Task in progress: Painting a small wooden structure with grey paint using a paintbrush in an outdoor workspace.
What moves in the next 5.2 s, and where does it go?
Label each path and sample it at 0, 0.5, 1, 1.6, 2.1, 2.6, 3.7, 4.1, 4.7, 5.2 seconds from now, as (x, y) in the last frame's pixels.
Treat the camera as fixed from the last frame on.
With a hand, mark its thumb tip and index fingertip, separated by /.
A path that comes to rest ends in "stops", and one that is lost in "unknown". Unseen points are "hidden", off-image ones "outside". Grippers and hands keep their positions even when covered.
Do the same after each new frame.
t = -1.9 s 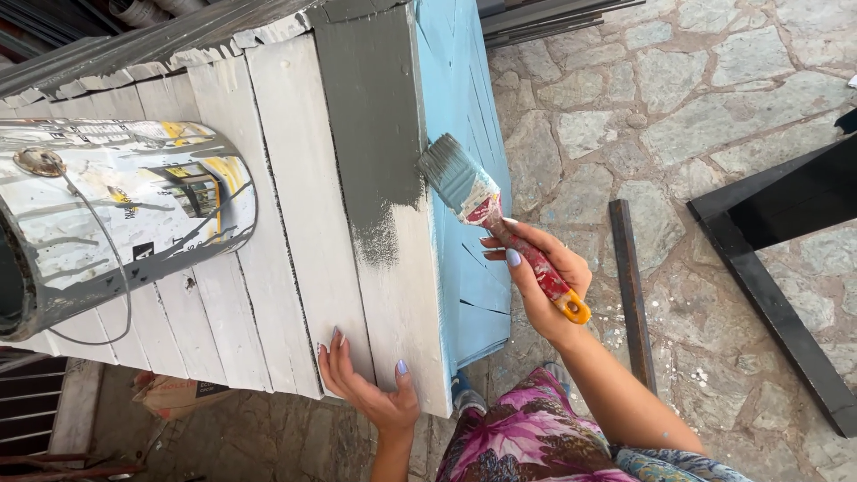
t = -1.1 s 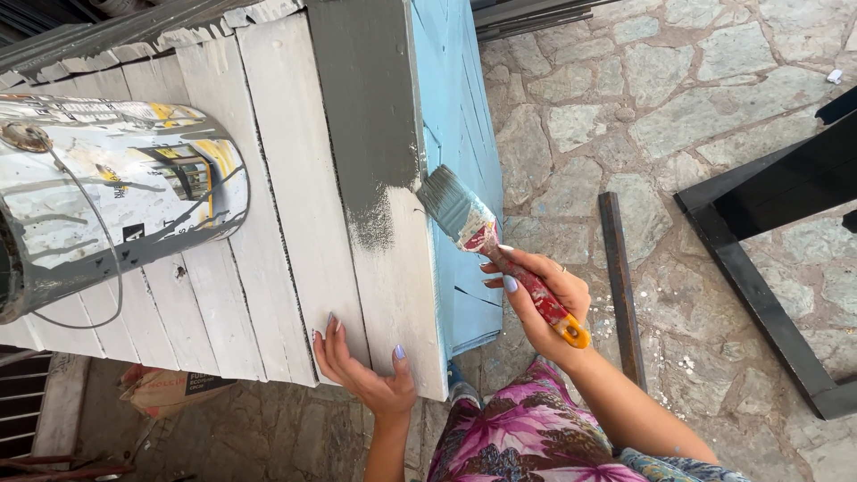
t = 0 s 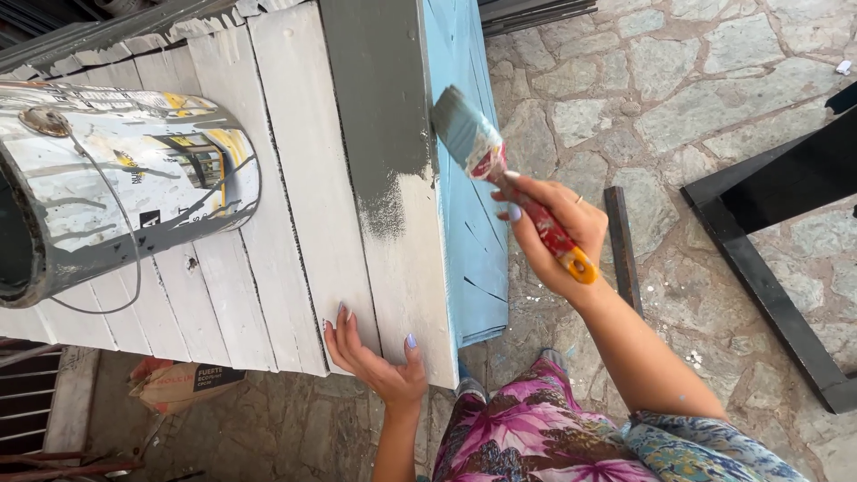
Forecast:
red-handled paintbrush: (506, 182) (509, 190) (515, 179) (513, 219) (533, 239) (530, 298) (533, 279) (513, 286) (529, 303) (534, 289)
right hand: (514, 207)/(511, 185) (516, 213)/(511, 188) (525, 195)/(517, 177) (526, 242)/(521, 221) (546, 263)/(542, 242) (547, 316)/(540, 296) (553, 306)/(542, 286) (528, 304)/(520, 288) (545, 309)/(533, 302) (549, 304)/(538, 288)

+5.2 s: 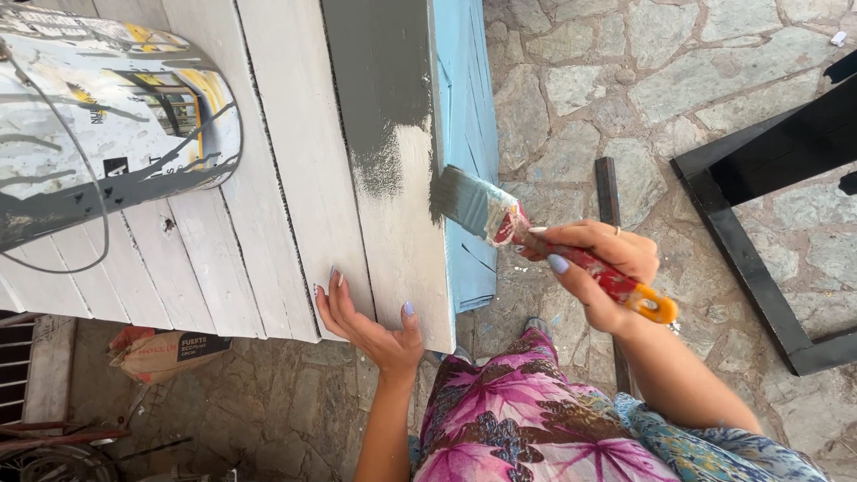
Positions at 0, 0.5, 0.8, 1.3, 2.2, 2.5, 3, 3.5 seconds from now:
red-handled paintbrush: (541, 244) (529, 265) (532, 285) (533, 323) (542, 303) (526, 265) (549, 324) (720, 455)
left hand: (409, 304)/(343, 280) (410, 305)/(344, 279) (411, 306)/(344, 280) (404, 314)/(342, 281) (397, 323)/(337, 287) (397, 322)/(337, 288) (377, 341)/(331, 294) (475, 282)/(483, 262)
right hand: (557, 259)/(545, 243) (538, 274)/(526, 264) (544, 292)/(529, 284) (542, 331)/(529, 320) (558, 313)/(537, 295) (543, 278)/(527, 260) (574, 325)/(550, 313) outside/(732, 458)

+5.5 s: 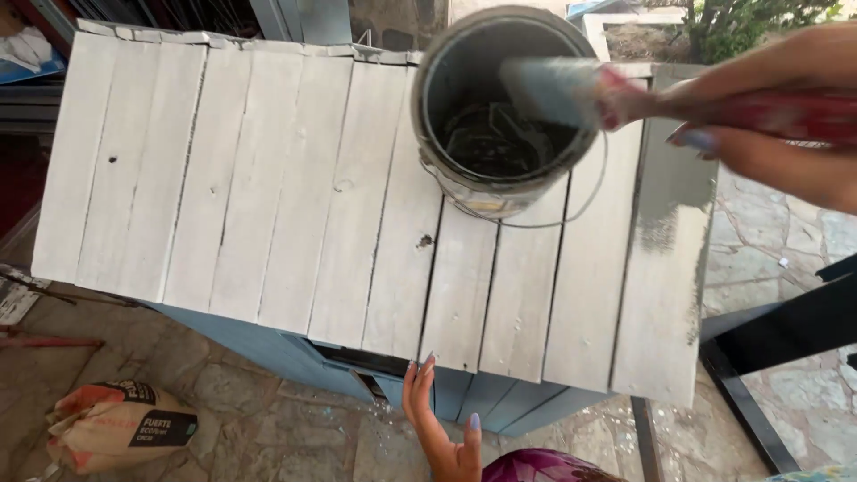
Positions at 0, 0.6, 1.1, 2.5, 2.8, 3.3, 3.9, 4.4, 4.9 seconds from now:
red-handled paintbrush: (669, 103) (489, 142) (554, 74) (836, 317) (832, 391) (769, 369) (788, 294) (765, 373) (753, 356)
left hand: (468, 410)/(431, 368) (407, 371)/(377, 333) (403, 365)/(370, 325) (529, 395)/(498, 345) (597, 377)/(556, 325) (611, 348)/(564, 305) (609, 351)/(555, 311) stops
right hand: (701, 147)/(675, 86) (491, 160)/(476, 152) (551, 92)/(538, 89) outside/(856, 317) outside/(851, 394) (796, 383)/(781, 369) (804, 306)/(786, 293) (788, 388)/(772, 371) (772, 374)/(763, 354)

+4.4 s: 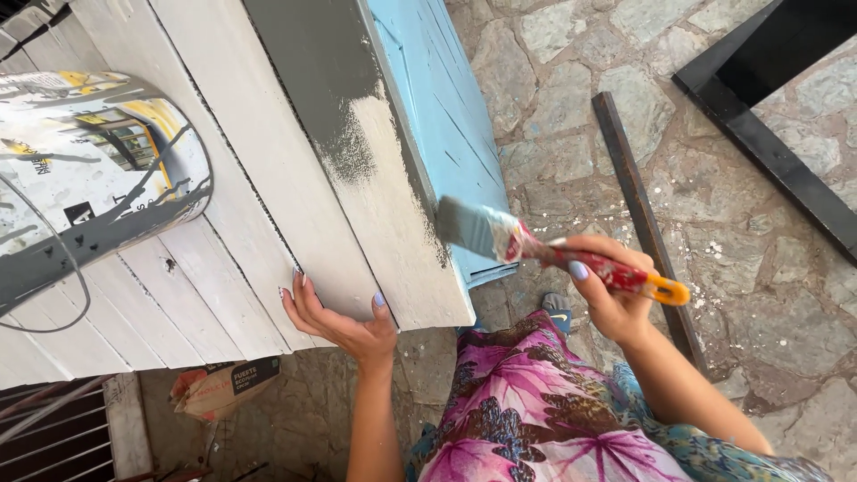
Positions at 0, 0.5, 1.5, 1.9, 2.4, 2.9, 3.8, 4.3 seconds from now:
red-handled paintbrush: (549, 253) (533, 238) (538, 229) (560, 295) (539, 279) (576, 291) (565, 294) (583, 342)
right hand: (571, 267)/(561, 245) (554, 253)/(547, 229) (570, 248)/(557, 224) (580, 305)/(564, 286) (562, 298)/(554, 274) (604, 314)/(596, 289) (594, 315)/(584, 289) (605, 352)/(587, 328)

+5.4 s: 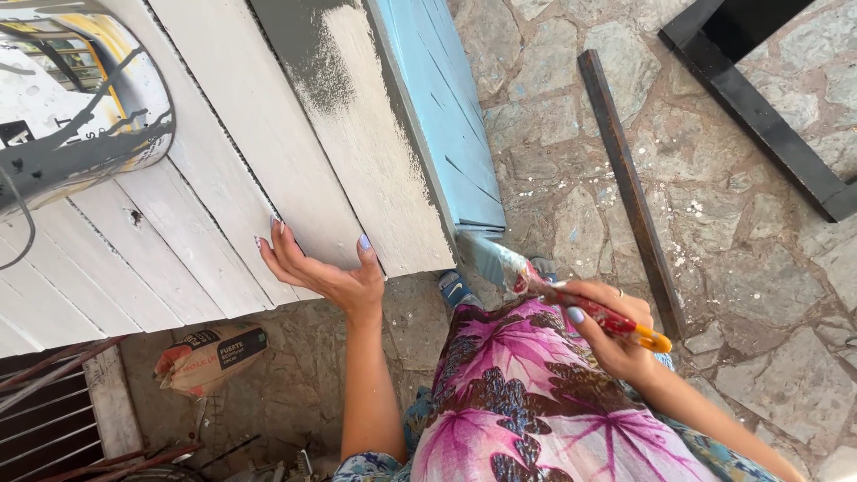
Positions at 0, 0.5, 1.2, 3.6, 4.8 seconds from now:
red-handled paintbrush: (552, 289) (553, 296) (543, 188) hidden outside
left hand: (367, 237)/(286, 227) (367, 241)/(285, 229) (360, 242)/(283, 228) (369, 237)/(287, 231) (335, 330)/(286, 288)
right hand: (567, 311)/(561, 291) (571, 314)/(565, 295) (556, 180)/(535, 178) unknown

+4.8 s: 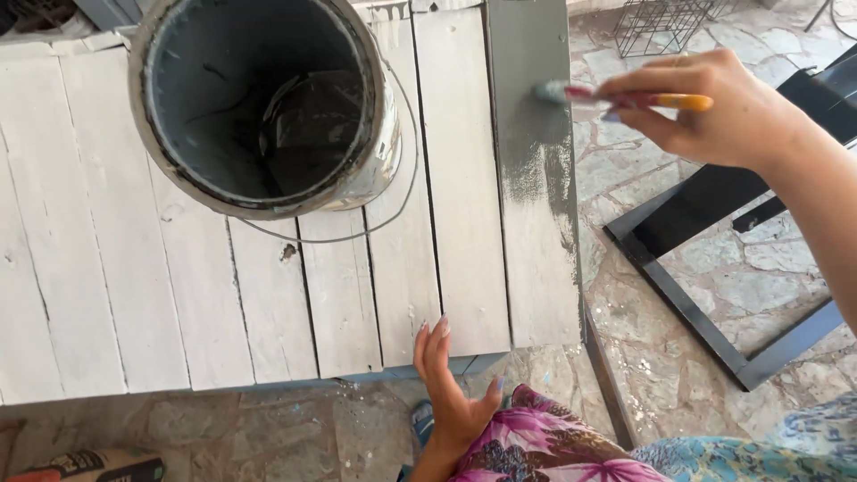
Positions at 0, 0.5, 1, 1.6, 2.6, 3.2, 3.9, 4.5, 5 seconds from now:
red-handled paintbrush: (616, 96) (594, 265) (616, 29) (292, 131) (343, 32) (434, 17) (699, 77) (637, 225) (569, 114)
left hand: (497, 378)/(448, 332) (435, 391)/(389, 348) (409, 382)/(360, 350) (369, 385)/(319, 362) (388, 378)/(343, 346) (409, 385)/(355, 353) (432, 398)/(384, 362) (445, 395)/(400, 355) (433, 400)/(389, 364)
right hand: (618, 115)/(602, 100) (607, 299)/(583, 273) (654, 63)/(641, 9) (301, 161)/(296, 145) outside outside (698, 17)/(661, 27) (655, 195)/(630, 209) (561, 75)/(557, 108)

